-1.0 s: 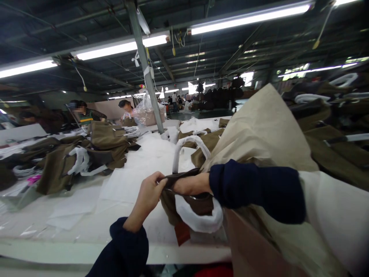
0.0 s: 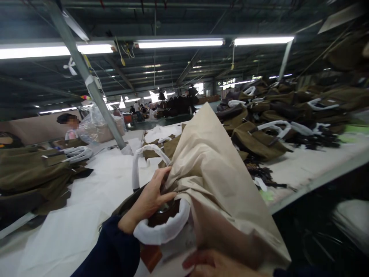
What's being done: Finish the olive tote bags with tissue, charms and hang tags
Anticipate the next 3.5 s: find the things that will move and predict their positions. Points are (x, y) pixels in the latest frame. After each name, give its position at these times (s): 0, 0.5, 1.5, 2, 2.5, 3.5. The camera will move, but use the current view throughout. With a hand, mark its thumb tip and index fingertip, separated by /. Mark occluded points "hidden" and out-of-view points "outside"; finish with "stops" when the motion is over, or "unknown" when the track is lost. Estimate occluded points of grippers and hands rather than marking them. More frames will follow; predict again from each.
olive tote bag with white-wrapped handles: (156, 223) (157, 216) (161, 215) (163, 215) (162, 212) (162, 212)
large beige tissue paper sheet: (210, 185) (218, 163) (180, 180) (160, 189) (166, 181) (181, 196)
right hand: (201, 259)/(193, 260) (219, 178)/(215, 175) unknown

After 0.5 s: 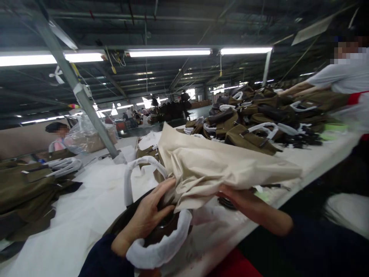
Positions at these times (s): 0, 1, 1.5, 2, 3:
olive tote bag with white-wrapped handles: (153, 231) (157, 231) (160, 231) (156, 230) (150, 239)
large beige tissue paper sheet: (213, 169) (176, 189) (155, 200) (162, 191) (178, 207)

